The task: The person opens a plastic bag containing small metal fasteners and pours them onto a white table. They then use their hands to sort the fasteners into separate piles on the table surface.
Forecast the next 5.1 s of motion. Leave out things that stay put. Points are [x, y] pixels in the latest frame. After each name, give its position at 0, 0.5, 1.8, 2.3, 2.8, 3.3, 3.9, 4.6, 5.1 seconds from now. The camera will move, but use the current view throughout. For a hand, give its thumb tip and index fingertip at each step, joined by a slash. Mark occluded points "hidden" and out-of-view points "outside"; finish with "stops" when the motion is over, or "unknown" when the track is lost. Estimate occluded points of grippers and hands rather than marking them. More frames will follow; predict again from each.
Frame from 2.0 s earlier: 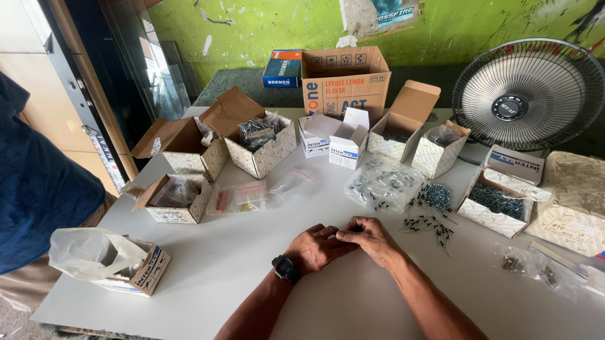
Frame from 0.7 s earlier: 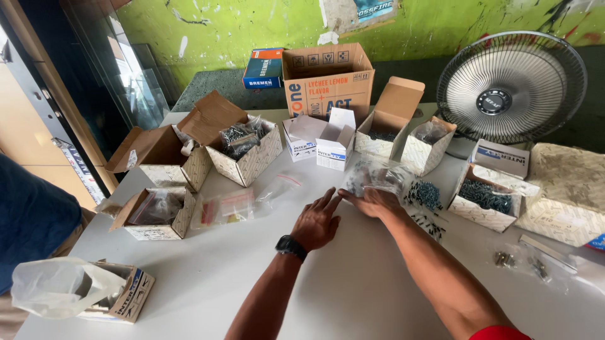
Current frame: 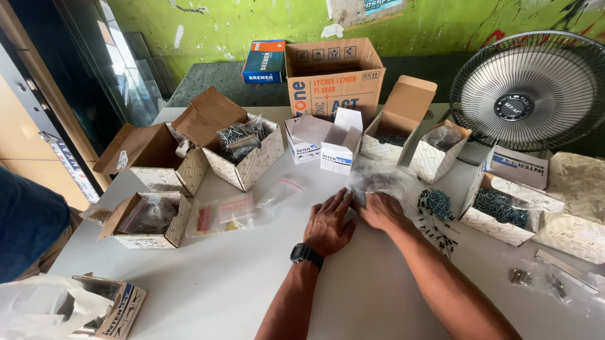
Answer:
large clear plastic bag: [381, 184] [384, 195] [373, 184] [376, 186] [378, 202] [377, 209] [373, 209] [370, 197] [376, 203]
pile of black-headed rivets: [373, 186] [375, 201] [367, 190] [369, 191] [365, 213] [366, 227] [364, 232] [357, 219] [360, 224]
left hand: [354, 224]/[351, 193] [365, 231]/[351, 199] [365, 229]/[347, 195] [345, 217]/[338, 187] [360, 193]/[354, 192] [365, 193]/[353, 194] [356, 191]/[350, 192] [341, 196]/[335, 198] [347, 185]/[337, 182]
right hand: [347, 207]/[369, 211] [371, 232]/[363, 214] [340, 196]/[360, 208] [334, 201]/[359, 221] [346, 231]/[368, 236] [375, 251]/[367, 237] [373, 249]/[377, 231] [346, 222]/[362, 205] [344, 223]/[368, 237]

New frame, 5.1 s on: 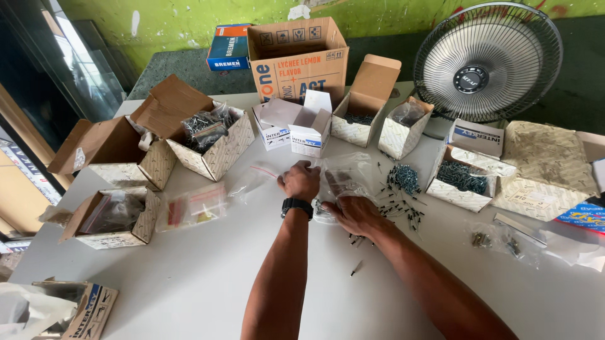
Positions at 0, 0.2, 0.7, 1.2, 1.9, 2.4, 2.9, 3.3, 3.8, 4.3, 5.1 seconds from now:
large clear plastic bag: [346, 182] [348, 179] [355, 157] [371, 163] [373, 159] [351, 154] [340, 157] [339, 157] [346, 165] [363, 152] [362, 163]
pile of black-headed rivets: [329, 204] [331, 205] [343, 193] [354, 206] [347, 203] [358, 217] stops
left hand: [318, 168]/[309, 166] [317, 158]/[315, 153] [327, 139]/[328, 135] [364, 154]/[365, 149] [348, 150]/[350, 142] [313, 136]/[315, 131] [315, 155]/[300, 144] [318, 156]/[314, 156] [318, 161]/[314, 163] [357, 185]/[338, 175] [327, 180]/[329, 183]
right hand: [314, 204]/[339, 216] [316, 208]/[327, 168] [327, 214]/[328, 190] [334, 199]/[331, 188] [339, 201]/[345, 186] [355, 184]/[362, 183] [367, 177]/[368, 175] [381, 169]/[370, 158] [361, 178]/[364, 170] [384, 164]/[381, 172] [350, 205]/[356, 188]

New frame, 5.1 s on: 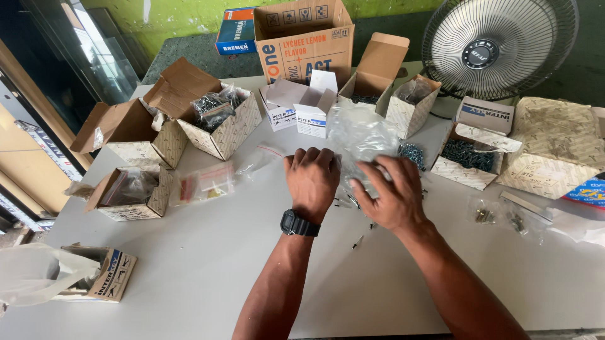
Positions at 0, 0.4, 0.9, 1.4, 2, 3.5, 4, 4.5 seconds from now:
large clear plastic bag: [361, 138] [361, 150] [366, 169] [370, 181] [433, 178] outside hidden hidden
left hand: [330, 158]/[332, 162] [343, 164]/[337, 171] [297, 162]/[297, 173] [347, 164]/[352, 170] [345, 191]/[353, 191] [347, 183]/[352, 175] [315, 193]/[309, 177] [318, 194]/[314, 181]
right hand: [352, 181]/[357, 165] [365, 161]/[361, 163] [426, 154]/[424, 157] [356, 209]/[375, 152] [431, 185]/[434, 167] [489, 230]/[506, 203] [390, 211]/[414, 171] [379, 226]/[400, 181]

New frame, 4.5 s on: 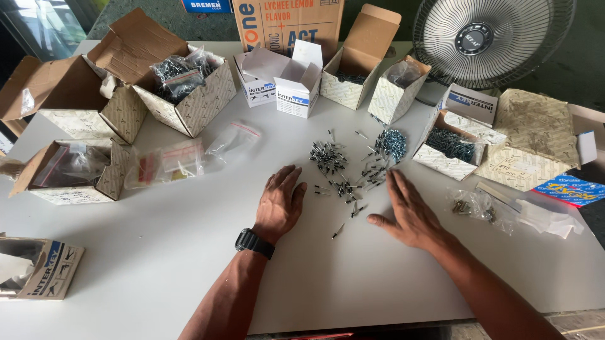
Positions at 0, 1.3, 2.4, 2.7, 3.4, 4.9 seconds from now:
pile of black-headed rivets: [337, 170] [323, 159] [335, 170] [342, 160] [336, 167] [355, 153]
small empty zip bag with red seal: [233, 143] [233, 143] [245, 162] [222, 166] [221, 162] [260, 129]
left hand: [305, 184]/[300, 169] [305, 183]/[308, 171] [263, 173]/[255, 166] [267, 164]/[275, 142] [277, 166]/[274, 144] [299, 140]/[314, 127]
right hand: [365, 218]/[388, 173] [320, 205]/[320, 168] [350, 176]/[351, 160] [292, 172]/[302, 140] [304, 253]/[304, 196] [324, 202]/[330, 165]

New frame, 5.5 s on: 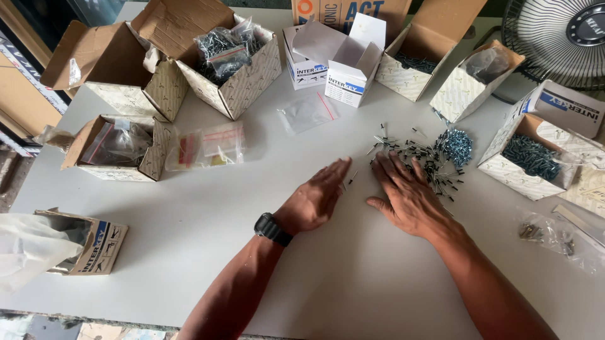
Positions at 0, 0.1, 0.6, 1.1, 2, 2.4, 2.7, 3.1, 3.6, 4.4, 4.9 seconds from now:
pile of black-headed rivets: [416, 162] [413, 164] [402, 166] stops
small bunch of black-headed rivets: [348, 184] [335, 191] [335, 191] [335, 191] [334, 190] [335, 192] [336, 192] [331, 195] [337, 206] hidden hidden
left hand: [336, 191]/[350, 160] [323, 183]/[331, 147] [313, 180]/[320, 142] [341, 226]/[329, 178] [328, 208]/[332, 183] [323, 200]/[331, 182] [325, 191]/[331, 180] [322, 201]/[336, 183] [339, 213]/[343, 190] [352, 213]/[363, 205] [349, 207]/[357, 199]
right hand: [366, 199]/[375, 165] [361, 203]/[369, 167] [372, 190]/[369, 174] [348, 178]/[342, 171] [367, 156]/[363, 147] [368, 181]/[365, 177] [368, 214]/[362, 213] [354, 205]/[351, 179] [351, 207]/[346, 203] [415, 234]/[409, 216] [407, 204]/[407, 184]

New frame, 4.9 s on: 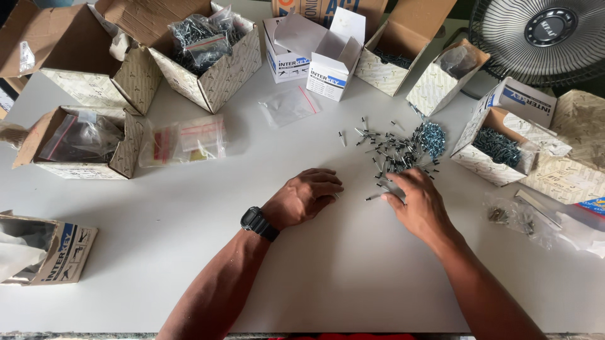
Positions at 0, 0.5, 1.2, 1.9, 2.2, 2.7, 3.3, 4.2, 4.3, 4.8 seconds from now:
small bunch of black-headed rivets: hidden hidden [335, 195] [332, 191] [331, 191] [328, 188] [331, 187] [320, 186] [321, 186] [294, 168]
left hand: [335, 200]/[343, 192] [334, 199]/[342, 191] [329, 195]/[333, 179] [331, 209]/[334, 179] [327, 205]/[333, 176] [315, 194]/[320, 184] [316, 191]/[324, 189] [304, 186]/[305, 177] [298, 189]/[299, 174] [287, 164]/[291, 161]
right hand: [388, 196]/[388, 176] [387, 190]/[383, 183] [348, 207]/[343, 202] [380, 172]/[373, 164] [368, 176]/[362, 172] [347, 187]/[340, 178] [331, 194]/[327, 182] [322, 191]/[318, 180] [323, 190]/[318, 180] [299, 173]/[295, 167]

